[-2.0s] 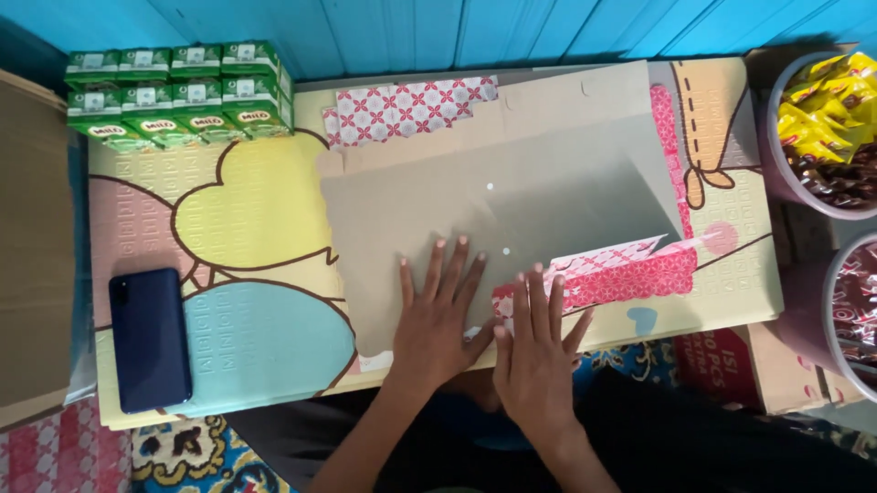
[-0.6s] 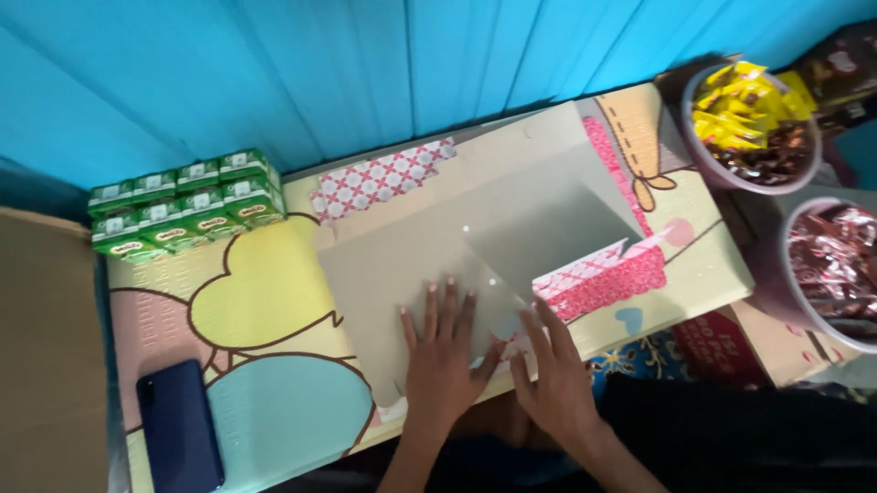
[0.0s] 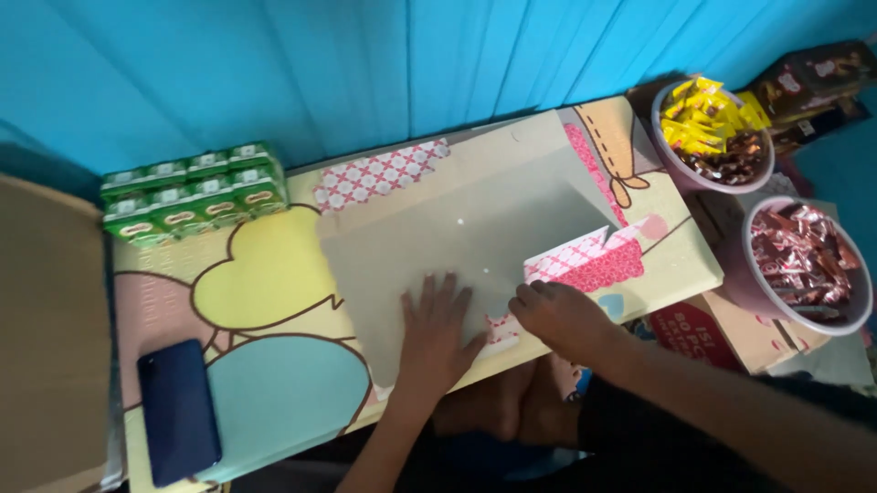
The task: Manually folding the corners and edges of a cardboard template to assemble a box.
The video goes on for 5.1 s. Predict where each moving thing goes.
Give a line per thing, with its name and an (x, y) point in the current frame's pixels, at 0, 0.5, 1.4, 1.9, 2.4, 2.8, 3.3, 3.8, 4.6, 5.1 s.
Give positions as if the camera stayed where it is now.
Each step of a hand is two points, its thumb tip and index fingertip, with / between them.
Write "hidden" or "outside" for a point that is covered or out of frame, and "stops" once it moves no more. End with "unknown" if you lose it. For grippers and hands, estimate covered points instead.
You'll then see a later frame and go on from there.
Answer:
cardboard box template with pink patterned outside: (476, 245) (477, 239) (472, 225) (479, 225) stops
left hand: (487, 338)/(469, 290) (458, 336)/(452, 290) (453, 336)/(439, 321) (447, 326)/(453, 281) (456, 330)/(455, 277) (457, 367)/(444, 311) (455, 362)/(446, 306) (462, 334)/(451, 288) (450, 333)/(451, 308) (447, 347)/(449, 308)
right hand: (547, 317)/(527, 312) (515, 322)/(506, 313) (437, 286)/(419, 233) (452, 267)/(419, 233) (441, 279)/(418, 233) (430, 280)/(419, 233) (425, 285)/(419, 232) (431, 275)/(419, 234) (446, 294)/(427, 244) (452, 298)/(433, 251)

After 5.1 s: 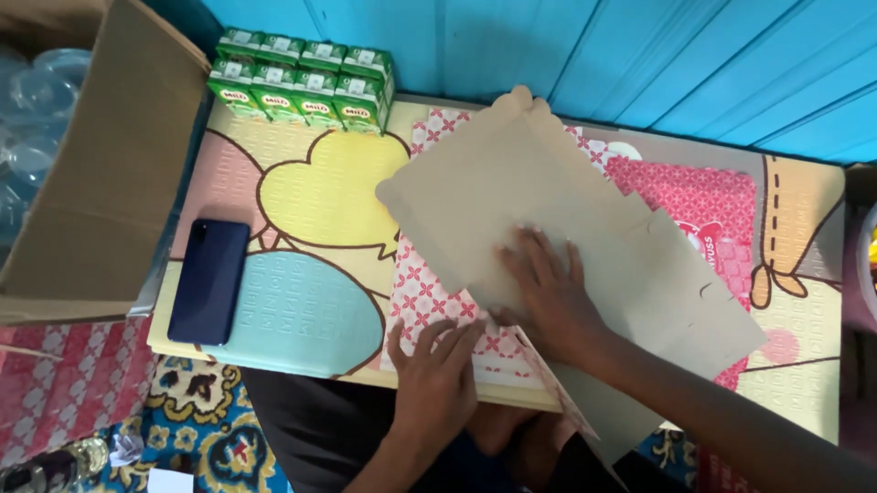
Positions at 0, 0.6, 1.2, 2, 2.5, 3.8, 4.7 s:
left hand: (464, 359)/(485, 323) (476, 364)/(496, 312) (487, 363)/(504, 307) (487, 355)/(507, 303) (503, 360)/(498, 308) (491, 360)/(489, 320) (497, 350)/(502, 328)
right hand: (496, 307)/(501, 251) (498, 312)/(500, 253) (512, 299)/(500, 254) (511, 300)/(499, 258) (525, 280)/(501, 264) (518, 292)/(519, 296) (520, 293)/(523, 298)

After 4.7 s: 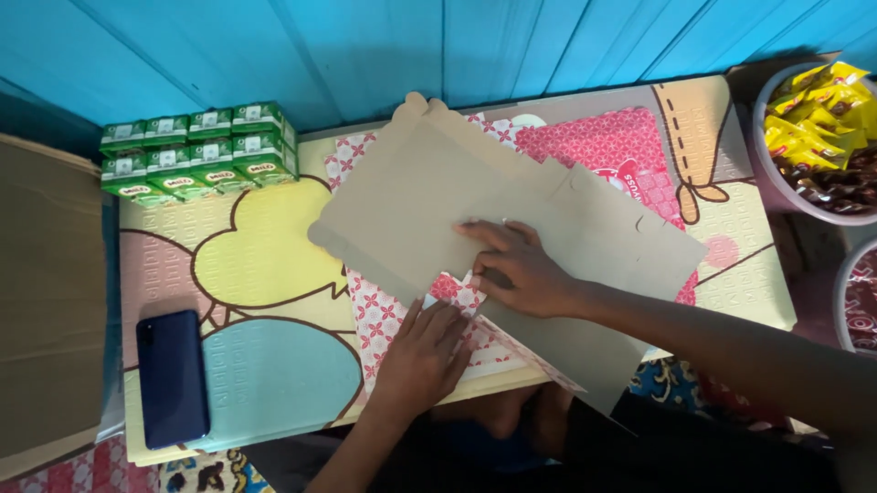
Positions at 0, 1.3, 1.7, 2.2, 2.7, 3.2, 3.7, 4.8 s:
cardboard box template with pink patterned outside: (507, 236) (507, 233) (508, 233) (494, 247) (454, 367) (488, 289) (447, 307) (497, 279)
left hand: (469, 341)/(468, 319) (470, 342)/(465, 315) (513, 406)/(497, 370) (540, 433)/(470, 381) outside/(362, 394) (69, 444)/(63, 411) (476, 373)/(476, 346) (560, 293)/(573, 250)
right hand: (476, 280)/(481, 284) (471, 286)/(482, 275) (493, 272)/(441, 281) (472, 280)/(434, 281) (496, 231)/(501, 243) (596, 156)/(614, 147) (526, 244)/(549, 251) (599, 249)/(594, 235)

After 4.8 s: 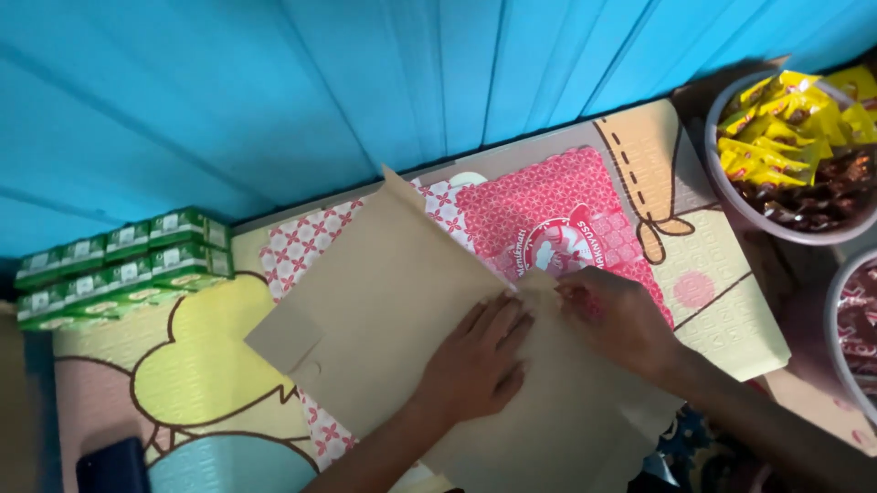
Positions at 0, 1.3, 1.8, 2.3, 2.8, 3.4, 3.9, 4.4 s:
left hand: (526, 367)/(533, 316) (528, 370)/(539, 328) (535, 379)/(546, 336) (537, 377)/(548, 332) (542, 388)/(552, 337) (536, 375)/(533, 326) (521, 362)/(526, 350) (527, 349)/(525, 327)
right hand: (565, 306)/(558, 291) (556, 320)/(550, 314) (548, 332)/(543, 324) (552, 325)/(556, 325) (563, 313)/(561, 300) (550, 332)/(543, 317) (543, 338)/(536, 318) (526, 351)/(523, 291)

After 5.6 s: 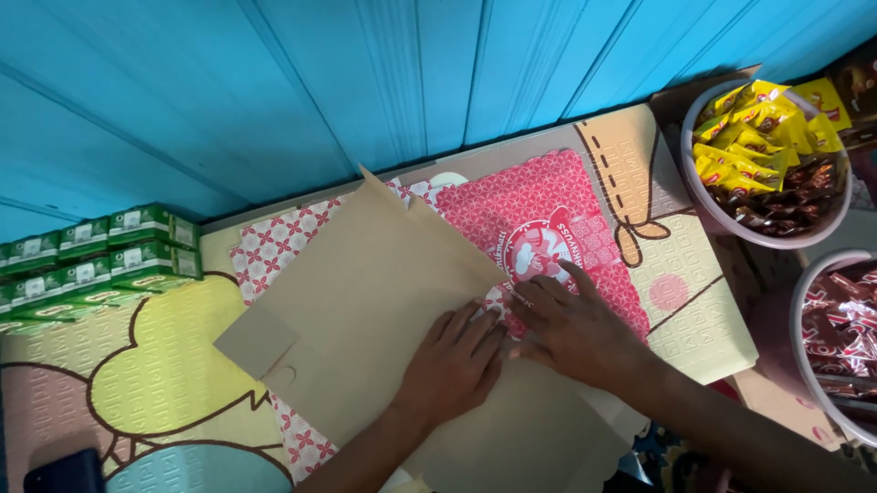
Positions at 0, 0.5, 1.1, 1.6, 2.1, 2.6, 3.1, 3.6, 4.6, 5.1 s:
cardboard box template with pink patterned outside: (438, 366) (439, 365) (439, 365) (439, 367) (440, 365) (447, 361) (457, 373) (474, 373) (505, 352) (508, 349)
left hand: (503, 350)/(503, 328) (502, 350)/(504, 328) (501, 351)/(504, 329) (501, 351)/(504, 327) (501, 350)/(505, 328) (497, 354)/(505, 337) (513, 391)/(520, 378) (490, 445)/(499, 433) (526, 408)/(527, 389) (576, 371)/(558, 345)
right hand: (508, 353)/(514, 301) (517, 348)/(522, 312) (522, 341)/(529, 319) (528, 336)/(531, 326) (533, 332)/(538, 325) (525, 314)/(515, 295) (524, 334)/(550, 345) (565, 348)/(552, 347) (577, 341)/(565, 360) (587, 318)/(611, 370)

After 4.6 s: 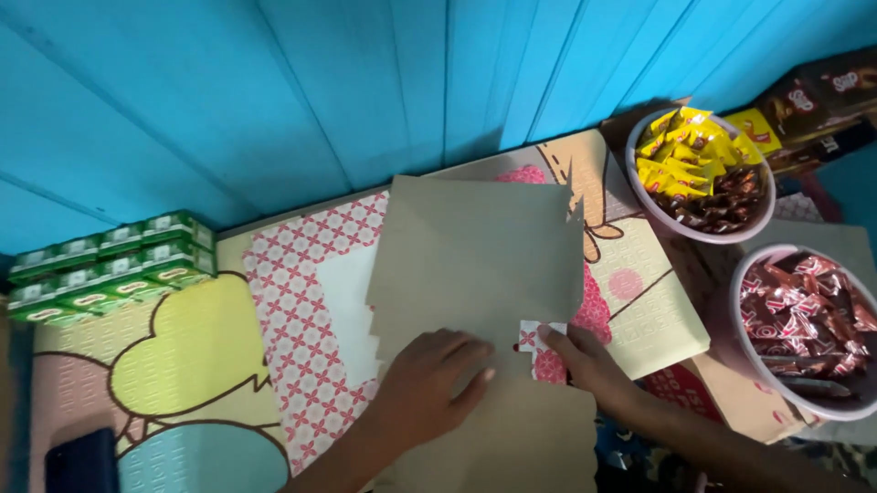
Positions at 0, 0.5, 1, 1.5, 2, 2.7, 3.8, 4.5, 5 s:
cardboard box template with pink patterned outside: (480, 342) (478, 332) (474, 333) (474, 336) (473, 333) (472, 335) (470, 344) (474, 347) (527, 283)
left hand: (489, 371)/(490, 357) (532, 340)/(517, 321) (528, 316)/(511, 322) (524, 318)/(510, 322) (523, 315)/(510, 321) (525, 318)/(509, 324) (529, 330)/(510, 339) (528, 335)/(509, 339) (489, 303)/(478, 310)
right hand: (541, 329)/(534, 349) (548, 307)/(572, 352) (542, 319)/(580, 356) (538, 330)/(580, 356) (535, 342)/(582, 363) (533, 366)/(562, 374) (538, 323)/(562, 358) (539, 356)/(531, 369) (586, 316)/(555, 306)

